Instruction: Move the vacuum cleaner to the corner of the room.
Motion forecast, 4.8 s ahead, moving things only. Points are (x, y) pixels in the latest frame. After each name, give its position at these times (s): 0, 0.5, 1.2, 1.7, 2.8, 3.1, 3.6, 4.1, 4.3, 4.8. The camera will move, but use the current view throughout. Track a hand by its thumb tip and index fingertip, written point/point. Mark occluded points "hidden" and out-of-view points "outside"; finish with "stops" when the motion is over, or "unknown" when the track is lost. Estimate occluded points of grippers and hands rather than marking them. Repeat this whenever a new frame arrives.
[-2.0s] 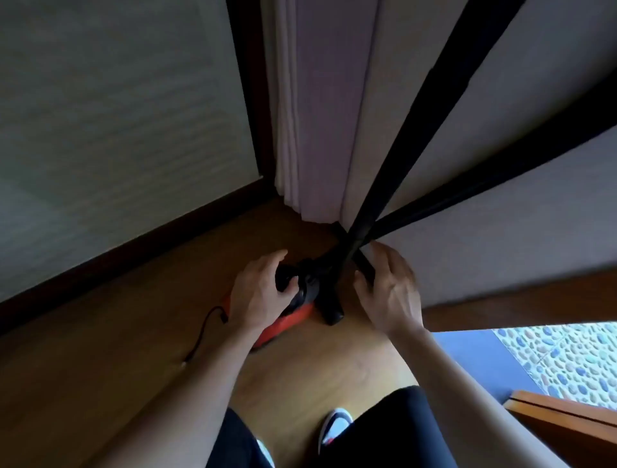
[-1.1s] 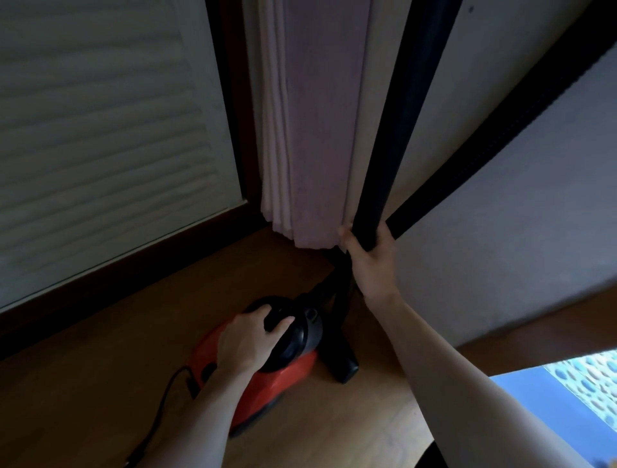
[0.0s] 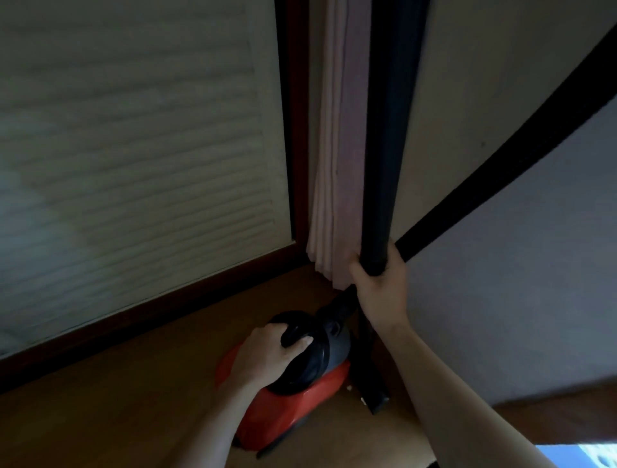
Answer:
left hand: (310, 335)/(288, 353) (145, 65)/(96, 163) unknown

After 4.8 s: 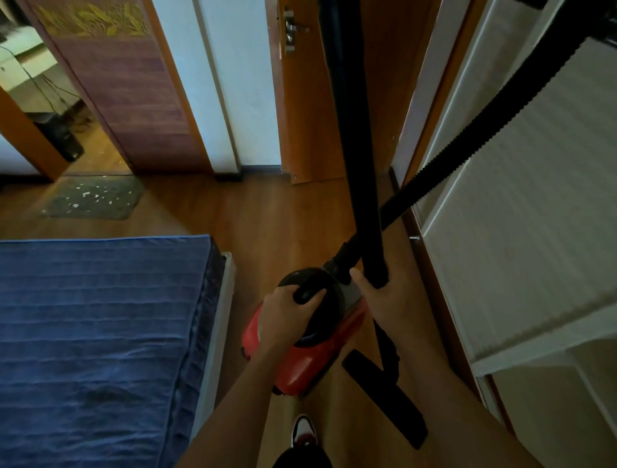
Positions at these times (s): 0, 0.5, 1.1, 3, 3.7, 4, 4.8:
red and black vacuum cleaner: (307, 333) (276, 221) (288, 137) (119, 75) (69, 91) (12, 94) outside
left hand: (322, 289)/(310, 309) (286, 195)/(276, 212) (287, 127)/(285, 129) (107, 62)/(109, 64) (47, 81)/(52, 87) outside/(4, 99) outside
right hand: (356, 272)/(362, 259) (311, 177)/(316, 176) (307, 108)/(311, 104) (113, 58)/(116, 60) (51, 75)/(46, 70) outside outside

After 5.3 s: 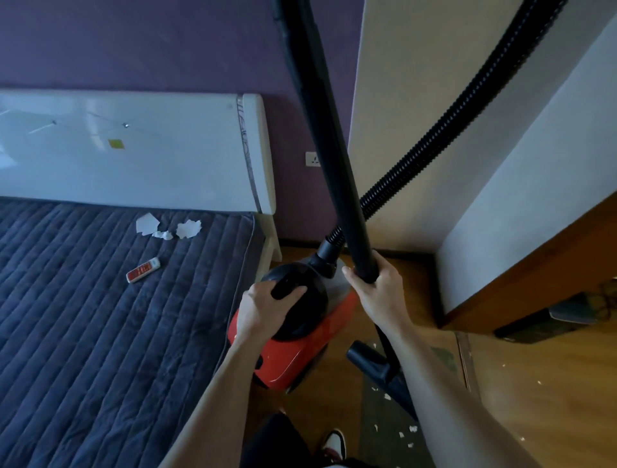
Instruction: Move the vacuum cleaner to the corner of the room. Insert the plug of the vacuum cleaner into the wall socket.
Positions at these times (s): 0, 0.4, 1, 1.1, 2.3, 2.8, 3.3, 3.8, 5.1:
red and black vacuum cleaner: (291, 326) (301, 267) (315, 213) (319, 213) (346, 263) (350, 270) stops
left hand: (303, 287)/(290, 300) (311, 221)/(303, 227) (329, 169)/(320, 173) (335, 167)/(327, 174) (359, 247)/(354, 250) (363, 256)/(360, 256) (368, 262)/(364, 262) (371, 261)/(368, 259) (340, 255)/(337, 250)
right hand: (344, 270)/(353, 276) (348, 208)/(354, 210) (363, 156)/(368, 160) (370, 155)/(376, 160) (389, 224)/(392, 228) (394, 229)/(396, 232) (412, 233)/(413, 235) (413, 237)/(415, 240) (348, 254)/(352, 247)

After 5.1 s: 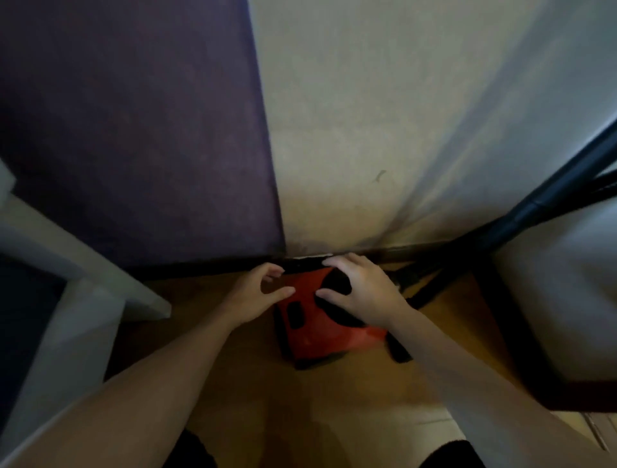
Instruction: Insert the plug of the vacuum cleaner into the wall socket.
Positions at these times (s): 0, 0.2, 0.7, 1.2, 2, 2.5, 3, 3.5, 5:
black power cord with plug: (260, 303) (260, 303) (260, 303) (271, 326) (253, 336) (241, 372) (203, 356) (254, 366) (227, 323)
left hand: (293, 289)/(285, 275) (270, 307)/(263, 293) (276, 327)/(271, 305) (280, 335)/(277, 309) (268, 342)/(256, 337) (272, 346)/(268, 316) (267, 318)/(273, 314) (273, 350)/(264, 342) (257, 338)/(260, 339)
right hand: (317, 290)/(323, 262) (311, 300)/(314, 276) (312, 312)/(313, 278) (312, 320)/(314, 282) (311, 312)/(323, 294) (312, 310)/(326, 294) stops

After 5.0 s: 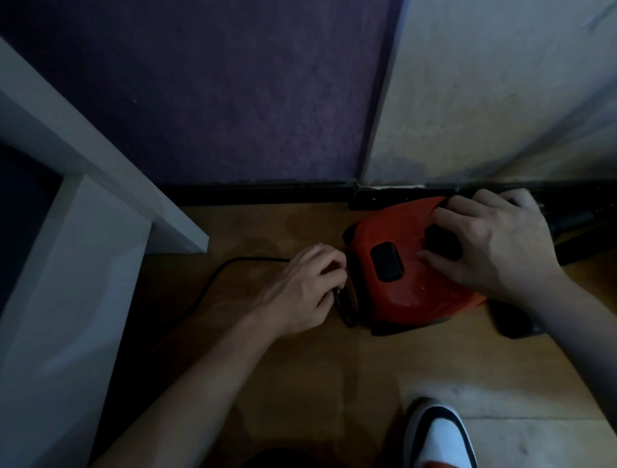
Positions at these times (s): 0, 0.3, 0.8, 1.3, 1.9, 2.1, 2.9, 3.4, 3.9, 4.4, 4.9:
black power cord with plug: (287, 262) (271, 288) (318, 258) (258, 288) (290, 258) (288, 249) (308, 301) (294, 229) (342, 186) (312, 128) (320, 226)
left hand: (331, 286)/(337, 288) (314, 309)/(300, 318) (320, 272)/(328, 266) (329, 330)/(323, 301) (361, 240)/(355, 243) (353, 244)/(343, 224) (333, 334)/(336, 320) (296, 228)/(288, 206) (381, 236)/(368, 223) (295, 190)/(325, 210) (180, 231)/(194, 223)
right hand: (426, 248)/(449, 230) (426, 248)/(448, 229) (425, 248)/(449, 230) (426, 247)/(447, 230) (427, 248)/(448, 230) (426, 248)/(448, 231) (426, 247)/(448, 230) (426, 248)/(448, 229) (379, 163)/(367, 185) (358, 156)/(331, 139) (363, 221)/(375, 240)

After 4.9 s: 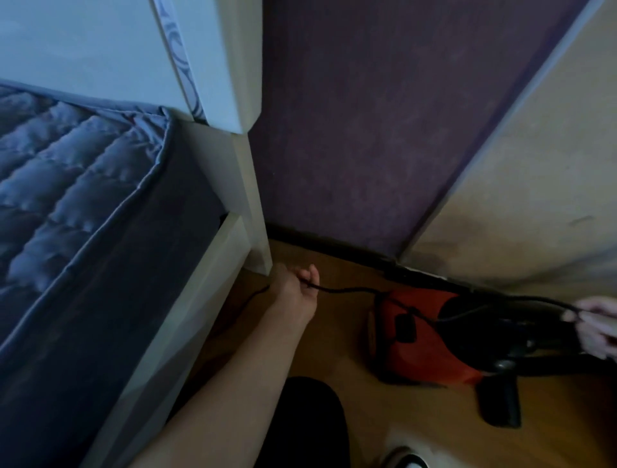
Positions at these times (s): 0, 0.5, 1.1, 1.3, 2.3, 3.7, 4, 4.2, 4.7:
black power cord with plug: (371, 291) (417, 256) (473, 249) (469, 251) (487, 215) outside outside outside outside
left hand: (285, 267)/(298, 266) (425, 263)/(435, 281) (495, 330)/(499, 358) (383, 257)/(421, 286) (455, 266)/(464, 295) outside outside outside outside
right hand: (398, 296)/(404, 312) (504, 302)/(508, 324) (522, 265)/(506, 270) (499, 273)/(482, 276) (469, 198)/(444, 218) outside outside outside outside

